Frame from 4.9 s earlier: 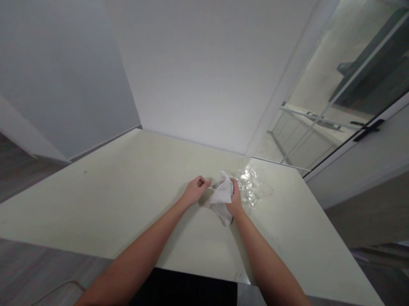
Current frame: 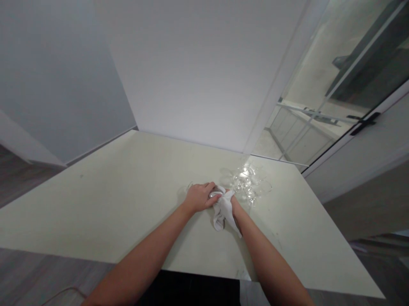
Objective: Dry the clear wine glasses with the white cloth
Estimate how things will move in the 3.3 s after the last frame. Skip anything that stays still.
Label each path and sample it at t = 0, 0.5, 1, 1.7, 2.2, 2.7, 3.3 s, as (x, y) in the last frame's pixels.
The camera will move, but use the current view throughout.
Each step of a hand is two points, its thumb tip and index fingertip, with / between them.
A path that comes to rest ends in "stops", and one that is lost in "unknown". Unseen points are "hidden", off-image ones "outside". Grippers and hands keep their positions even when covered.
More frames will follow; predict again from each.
white cloth: (224, 209) (217, 209) (209, 210) (214, 219) hidden hidden (213, 199)
clear wine glass: (210, 193) (210, 188) (207, 186) (209, 188) (212, 193) (212, 191) (204, 179)
left hand: (220, 196)/(214, 191) (219, 192)/(210, 182) (204, 178)/(212, 182) (210, 182)/(215, 182) (213, 189)/(216, 180) (211, 185)/(215, 178) (204, 176)/(201, 165)

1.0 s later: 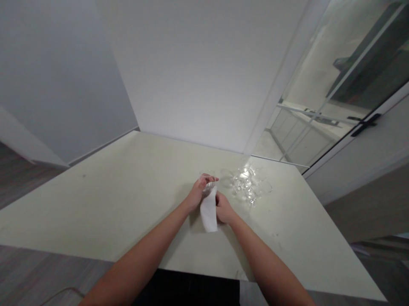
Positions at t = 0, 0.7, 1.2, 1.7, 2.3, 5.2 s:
white cloth: (209, 210) (214, 219) hidden hidden (213, 200) hidden
clear wine glass: (208, 186) (210, 188) (212, 194) (212, 192) (205, 179) hidden
left hand: (204, 178)/(212, 183) (210, 183)/(215, 182) (213, 190)/(216, 180) (211, 185)/(215, 179) (204, 177)/(202, 166) (272, 227)/(270, 217)
right hand: (205, 203)/(205, 195) (210, 205)/(209, 203) unknown

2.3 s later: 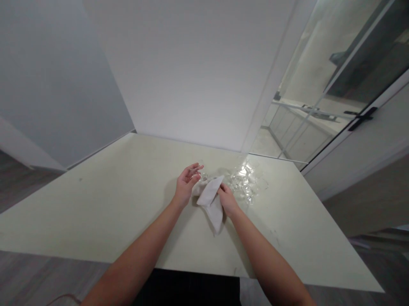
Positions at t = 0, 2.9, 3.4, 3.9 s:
white cloth: (211, 199) hidden hidden (219, 222)
left hand: (201, 176)/(198, 165) (270, 224)/(268, 214) (275, 228)/(264, 216) (228, 214)/(224, 193)

